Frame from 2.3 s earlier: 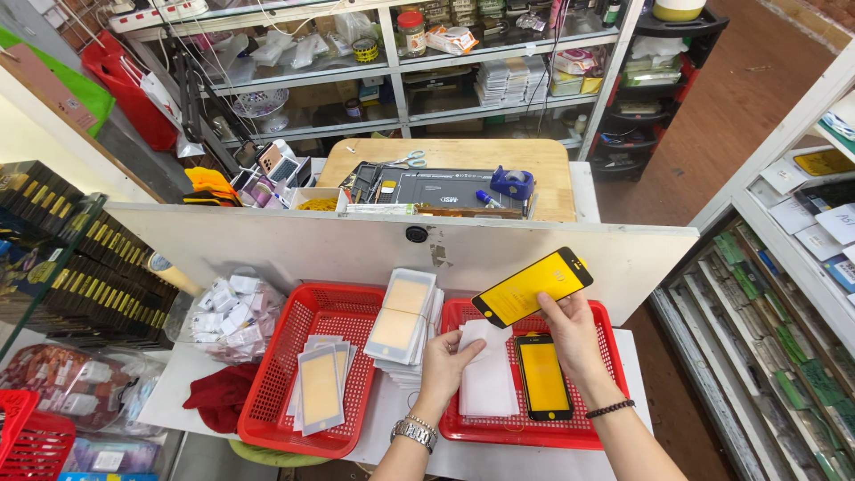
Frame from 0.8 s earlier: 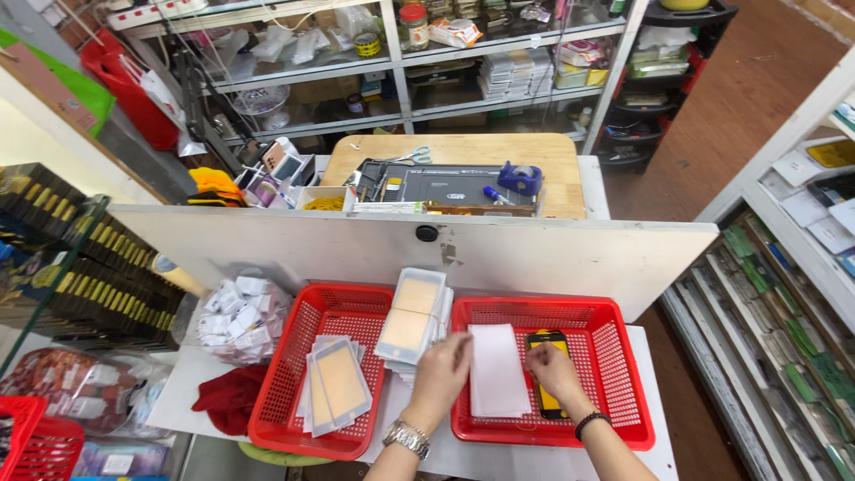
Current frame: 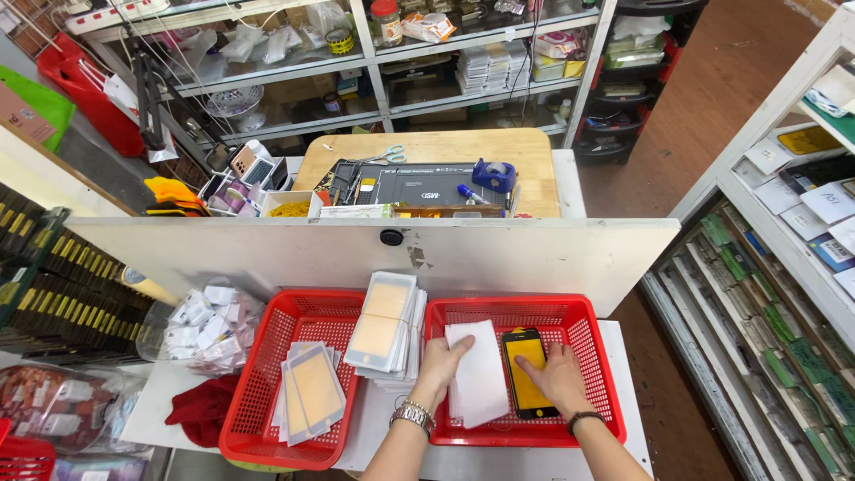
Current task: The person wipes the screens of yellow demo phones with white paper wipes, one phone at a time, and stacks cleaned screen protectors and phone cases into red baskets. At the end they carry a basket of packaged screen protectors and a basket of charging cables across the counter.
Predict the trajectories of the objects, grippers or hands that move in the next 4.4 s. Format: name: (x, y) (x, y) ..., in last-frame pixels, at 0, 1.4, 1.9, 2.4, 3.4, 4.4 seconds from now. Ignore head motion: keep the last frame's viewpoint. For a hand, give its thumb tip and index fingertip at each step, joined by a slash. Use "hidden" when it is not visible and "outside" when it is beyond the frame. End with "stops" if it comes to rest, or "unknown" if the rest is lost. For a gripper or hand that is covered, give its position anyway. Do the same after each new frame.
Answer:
yellow screen protector: (528, 373) (477, 320) (312, 382) (312, 395) stops
yellow screen protector: hidden (534, 369) (534, 369) (534, 369) (547, 282) (435, 359)
white paper sleeve: (477, 371) (459, 378) (313, 382) (312, 395) stops
white paper sleeve: hidden hidden (483, 363) (499, 367) (474, 356) (437, 358)
left hand: (473, 338)/(475, 342) (471, 338)/(475, 336) (293, 328)/(287, 331) (469, 323)/(459, 324) (465, 342)/(463, 341) (423, 322)/(429, 323)
right hand: (516, 358)/(550, 348) (496, 285)/(489, 266) (482, 377)/(513, 361) (509, 355)/(498, 356) (563, 291)/(568, 266) (470, 303)/(452, 294)

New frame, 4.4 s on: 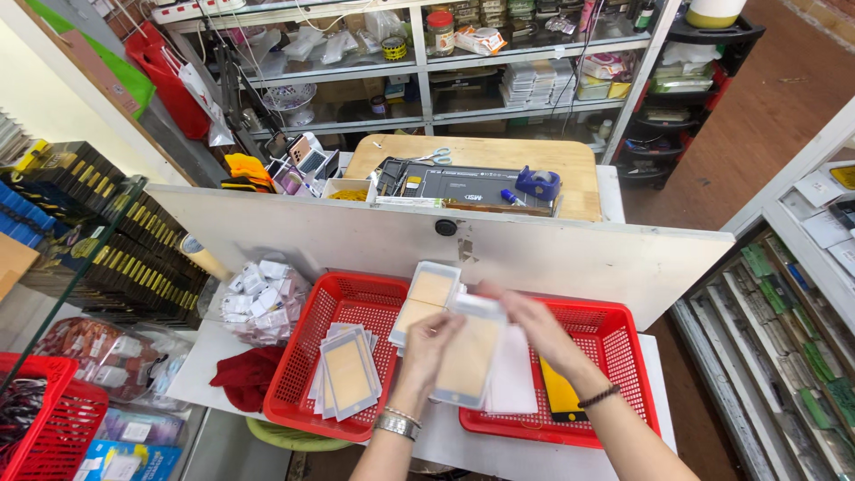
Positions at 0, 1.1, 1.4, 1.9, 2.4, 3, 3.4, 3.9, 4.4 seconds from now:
yellow screen protector: (469, 353) (338, 372) (338, 372) (338, 372) (338, 372) hidden hidden hidden hidden
yellow screen protector: (562, 389) (562, 389) (559, 374) (584, 281) (531, 305) (366, 353) (337, 370) stops
yellow screen protector: hidden hidden hidden (572, 384) (572, 384) (572, 384) (572, 384) (558, 379) (578, 287)
white paper sleeve: (469, 353) (338, 372) (338, 372) (338, 372) (338, 372) hidden hidden hidden hidden
white paper sleeve: (513, 373) (500, 370) (491, 368) (506, 361) (497, 368) (366, 353) (337, 370) stops
white paper sleeve: hidden hidden hidden hidden hidden (503, 369) (519, 359) (494, 376) (495, 369)
left hand: (458, 317)/(463, 319) (487, 340)/(489, 341) (487, 344)/(483, 343) (502, 349)/(495, 349) (492, 334)/(498, 340) (350, 316)/(350, 314) (455, 339)/(455, 325) (499, 343)/(498, 341) (505, 350)/(493, 355)
right hand: (507, 302)/(488, 293) (543, 383)/(580, 359) (557, 373)/(572, 360) (584, 299)/(582, 283) (542, 307)/(535, 294) (506, 356)/(536, 356) (527, 360)/(534, 351) (544, 395)/(570, 359) (586, 303)/(582, 287)

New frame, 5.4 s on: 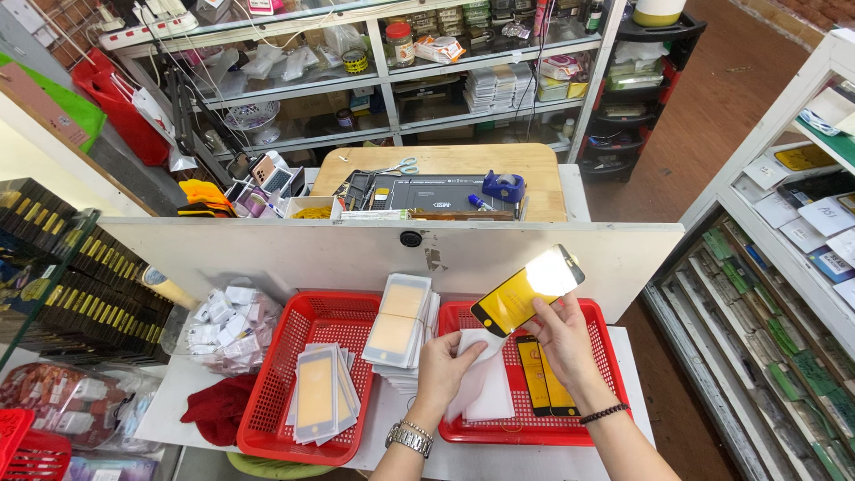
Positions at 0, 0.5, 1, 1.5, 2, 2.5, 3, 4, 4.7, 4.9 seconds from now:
yellow screen protector: (528, 290) (491, 311) (324, 389) (327, 384) (327, 384) (327, 384) (327, 384) (327, 384) hidden hidden
yellow screen protector: (558, 385) (558, 385) (558, 385) (558, 385) (538, 374) (547, 292) (513, 301) (424, 359) (329, 395) (329, 395)
white paper sleeve: (473, 371) (469, 379) (324, 389) (327, 384) (327, 384) (327, 384) (327, 384) (327, 384) hidden hidden
white paper sleeve: hidden hidden (485, 372) (490, 356) (462, 348) (475, 360) (474, 370) (425, 359) (329, 395) (329, 395)
white paper sleeve: hidden hidden hidden hidden hidden hidden hidden (481, 374) (494, 357) (476, 369)
left hand: (484, 346)/(480, 342) (478, 340)/(481, 339) (319, 333)/(277, 327) (477, 329)/(477, 332) (454, 331)/(454, 325) (478, 344)/(479, 342) (474, 344)/(478, 344) (411, 310)/(414, 312) (475, 336)/(466, 333) (467, 334)/(474, 340)
right hand: (536, 298)/(540, 273) (509, 264)/(503, 253) (482, 384)/(518, 369) (512, 353)/(503, 356) (528, 392)/(548, 359) (565, 302)/(567, 291) (535, 302)/(534, 281) (492, 310)/(490, 311) (507, 360)/(499, 362) (515, 359)/(537, 353)

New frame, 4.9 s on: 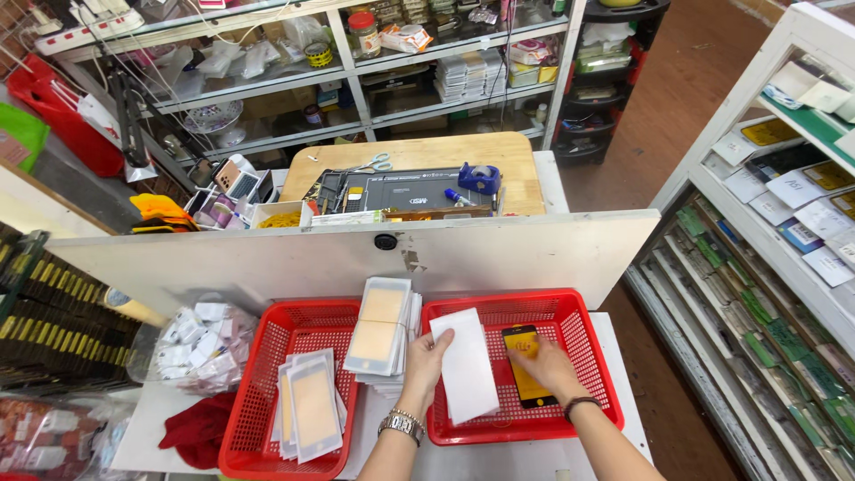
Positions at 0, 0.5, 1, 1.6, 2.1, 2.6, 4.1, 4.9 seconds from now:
yellow screen protector: (528, 366) (528, 342) (497, 292) (413, 395) (277, 421) (64, 400) (255, 413) (249, 387)
white paper sleeve: (464, 365) (453, 373) (453, 367) (442, 368) (341, 399) (304, 366) (307, 389) (338, 387)
stack of sleeved screen protectors: (309, 405) (309, 405) (309, 405) (309, 405) (315, 403) (325, 407) (325, 407) (331, 401)
left hand: (453, 330)/(460, 335) (453, 351)/(453, 345) (459, 335)/(463, 337) (440, 313)/(444, 319) (274, 366)/(292, 360) (312, 371)/(321, 367) (304, 379)/(300, 370) (348, 388)/(317, 400)
right hand: (502, 351)/(524, 342) (527, 336)/(535, 322) (508, 289)/(508, 269) (456, 314)/(449, 304) (351, 387)/(349, 365) (324, 333)/(321, 331) (420, 405)/(426, 404) (342, 385)/(378, 375)

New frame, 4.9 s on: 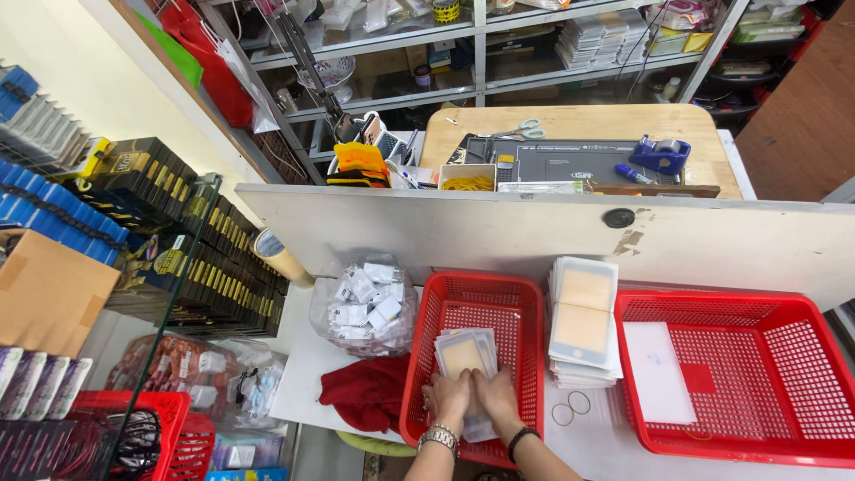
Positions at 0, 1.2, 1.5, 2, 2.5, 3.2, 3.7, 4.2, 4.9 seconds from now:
stack of sleeved screen protectors: (468, 378) (479, 343) (477, 345) (465, 365) (526, 446) outside (526, 402) (482, 296) (502, 280)
rubber band: (578, 402) (578, 402) (578, 402) (558, 407) (549, 393) (541, 405) (498, 371) hidden hidden
left hand: (470, 366)/(432, 372) (484, 363)/(460, 310) (484, 357)/(474, 335) (435, 351)/(451, 340) (487, 411)/(496, 394) (543, 431)/(530, 398) (494, 367)/(465, 335) (504, 345)/(496, 335) (548, 304)/(535, 306)
right hand: (469, 363)/(500, 356) (514, 331)/(516, 307) (512, 326)/(493, 313) (550, 393)/(550, 379) (539, 393)/(546, 386) (536, 350)/(510, 346) (503, 366)/(500, 355) (474, 295)/(468, 279) (567, 314)/(577, 303)

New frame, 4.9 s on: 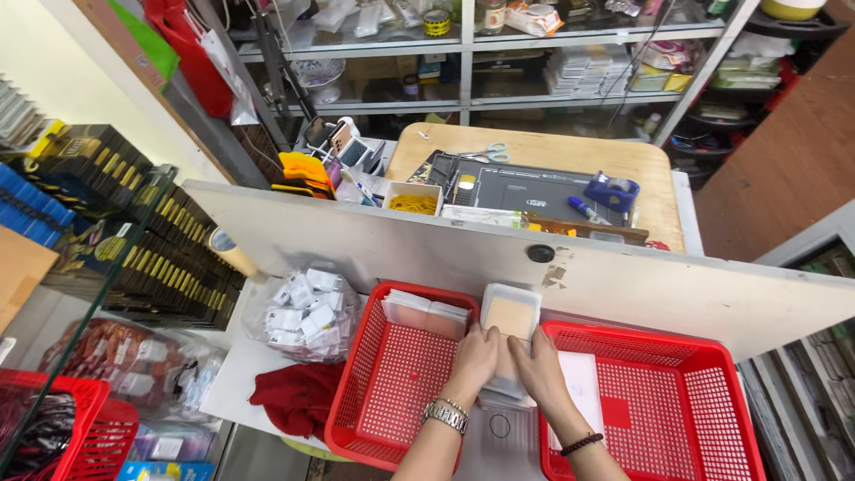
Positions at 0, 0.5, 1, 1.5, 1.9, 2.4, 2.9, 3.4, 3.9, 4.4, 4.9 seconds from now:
banded bundle of yellow screen protectors: (508, 327) (393, 312) (419, 319) stops
banded bundle of grey screen protectors: hidden (516, 334) (505, 355) (484, 321) (414, 338) (416, 330) stops
banded bundle of white screen protectors: hidden hidden hidden (514, 332) (514, 332) (510, 344) (452, 345) (409, 341) stops
banded bundle of yellow screen protectors: hidden hidden hidden hidden hidden hidden (512, 343) (512, 343) (508, 341) (432, 344) (402, 357)
left hand: (495, 325)/(485, 325) (407, 326)/(406, 316) (419, 315)/(407, 306) (477, 341)/(461, 331) (408, 345)/(389, 337) (493, 344)/(479, 328) (432, 339)/(421, 329) (405, 341)/(372, 338) (507, 345)/(474, 322) (419, 344)/(396, 331) (396, 343)/(372, 350)
right hand: (512, 337)/(524, 326) (422, 329)/(425, 306) (503, 311)/(504, 296) (497, 350)/(518, 310) (415, 354)/(397, 322) (527, 343)/(533, 338) (460, 343)/(460, 312) (423, 357)/(417, 332) (515, 357)/(519, 348) (448, 353)/(451, 328) (417, 368)/(419, 329)

